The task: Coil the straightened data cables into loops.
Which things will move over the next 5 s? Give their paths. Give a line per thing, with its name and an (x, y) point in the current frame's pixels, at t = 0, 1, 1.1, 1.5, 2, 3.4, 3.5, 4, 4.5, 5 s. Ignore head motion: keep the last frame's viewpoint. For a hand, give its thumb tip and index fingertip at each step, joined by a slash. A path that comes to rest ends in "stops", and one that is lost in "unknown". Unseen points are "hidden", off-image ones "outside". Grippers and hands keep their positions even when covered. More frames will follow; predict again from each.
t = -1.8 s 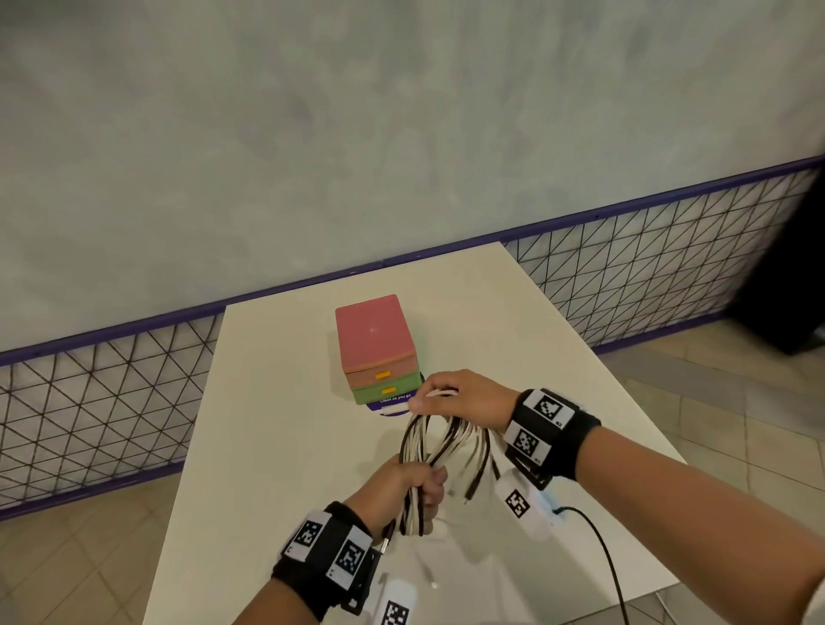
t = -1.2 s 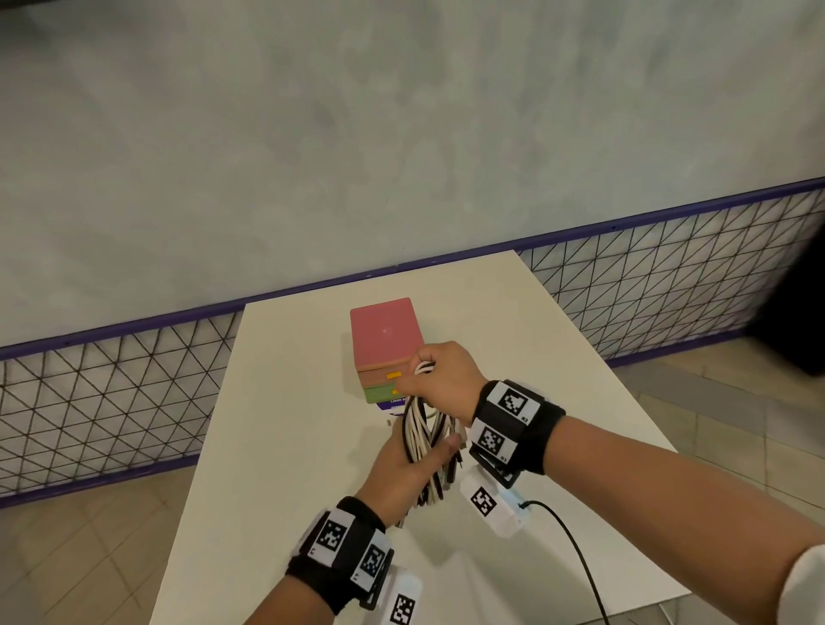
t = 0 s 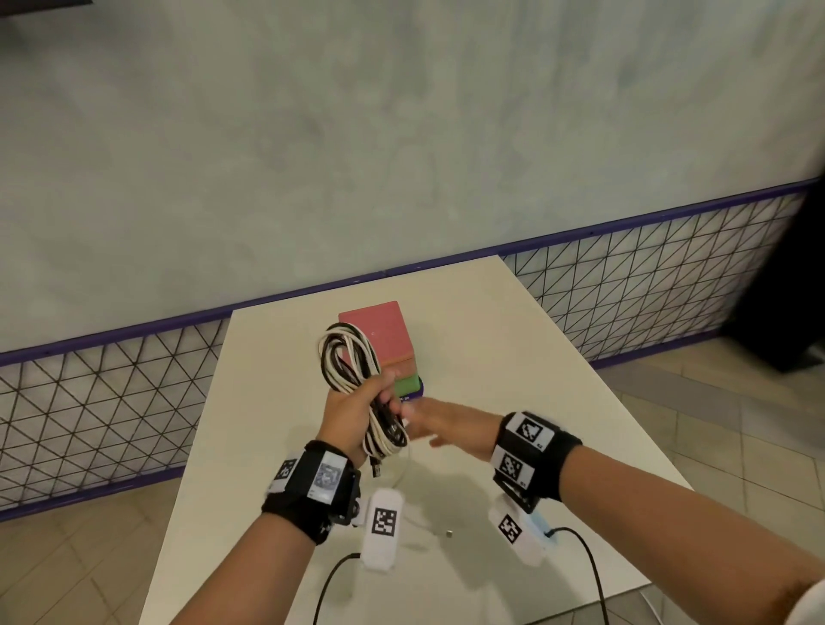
bundle of black and white data cables: (363, 389) (330, 388) (336, 389) (379, 414) (410, 428) (408, 419) (406, 417) (413, 409) (422, 412) (417, 398)
left hand: (390, 372)/(396, 378) (328, 354)/(343, 380) (340, 356)/(357, 382) (391, 405)/(400, 422) (444, 415)/(432, 424) (423, 411)/(430, 415) (419, 411)/(428, 414) (432, 396)/(432, 399) (449, 406)/(448, 402) (438, 378)/(440, 376)
right hand: (399, 399)/(379, 419) (421, 449)/(407, 456) (407, 461)/(390, 465) (391, 418)/(375, 417) (394, 379)/(412, 362) (398, 384)/(400, 385) (395, 376)/(397, 384) (420, 380)/(418, 391) (414, 385)/(421, 376) (405, 408)/(402, 390)

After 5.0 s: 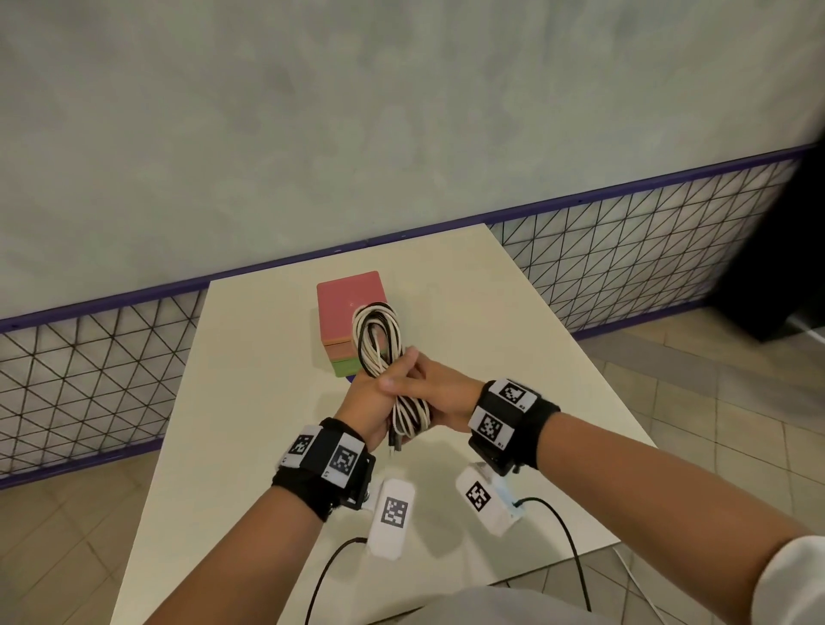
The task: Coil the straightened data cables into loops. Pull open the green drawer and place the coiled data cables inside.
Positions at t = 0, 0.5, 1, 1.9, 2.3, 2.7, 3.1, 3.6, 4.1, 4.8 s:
bundle of black and white data cables: (389, 370) (391, 367) (387, 363) (376, 378) (388, 383) (398, 362) (432, 344) (444, 345) (448, 349) (443, 368)
green drawer with yellow handle: (346, 366) (346, 366) (346, 366) (346, 366) (346, 366) (346, 366) (346, 366) (353, 338) (364, 374) (374, 398)
left hand: (411, 350)/(414, 348) (423, 345)/(420, 355) (379, 304)/(354, 280) (377, 312)/(369, 331) (377, 298)/(389, 320) (353, 354)/(362, 363) (373, 366)/(383, 371) (368, 369)/(377, 367) (372, 402)/(379, 402) (375, 434)/(384, 448)
right hand: (375, 381)/(373, 363) (374, 423)/(364, 406) (382, 413)/(385, 401) (380, 417)/(393, 409) (396, 431)/(404, 418) (401, 410)/(410, 400) (431, 390)/(437, 383) (443, 390)/(450, 381) (446, 395)/(452, 382) (440, 413)/(453, 404)

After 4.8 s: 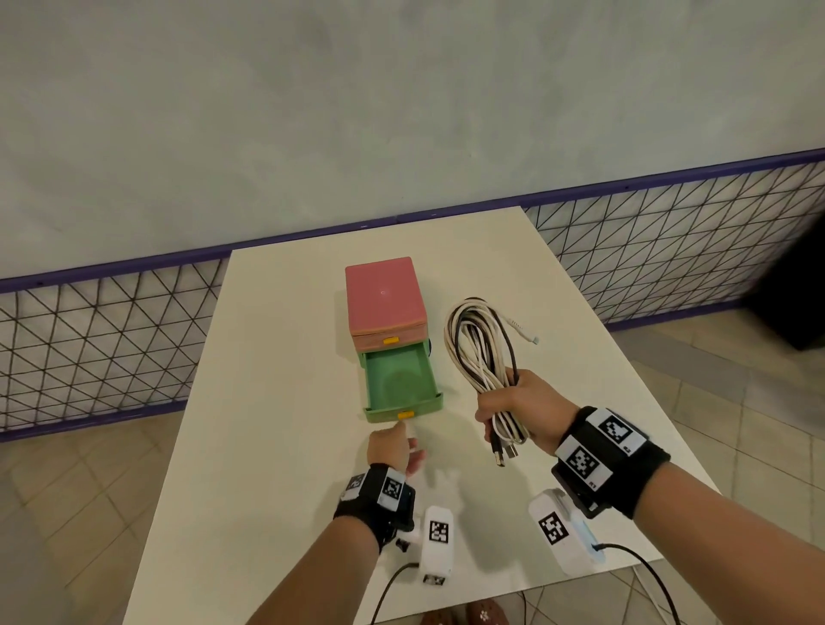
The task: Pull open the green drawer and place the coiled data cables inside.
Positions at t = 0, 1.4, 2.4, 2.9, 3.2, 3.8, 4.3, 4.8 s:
bundle of black and white data cables: (486, 367) (394, 370) (395, 360) (393, 366) (390, 366) (395, 372) (394, 359) (395, 363)
left hand: (400, 424)/(408, 439) (368, 321)/(369, 304) stops
right hand: (481, 417)/(495, 407) (376, 377)/(387, 381) (387, 369)/(410, 355) (384, 376)/(415, 354) (372, 374)/(412, 346) (417, 404)/(414, 405) (390, 405)/(385, 391) (390, 406)/(394, 415)

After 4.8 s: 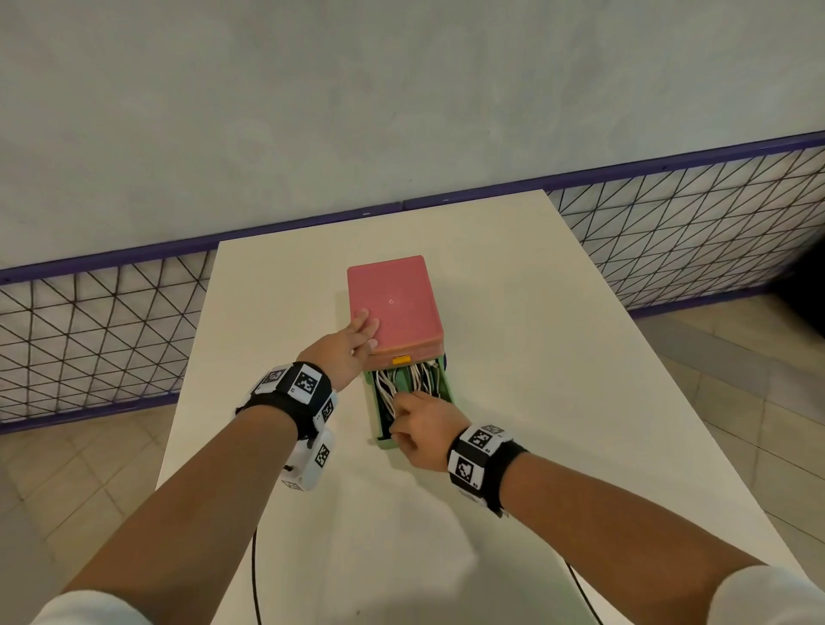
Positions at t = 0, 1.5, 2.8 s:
green drawer with yellow handle: (409, 406) (406, 392) (405, 370)
right hand: (403, 441)/(408, 450) (417, 400)/(417, 402) (403, 380)/(399, 391)

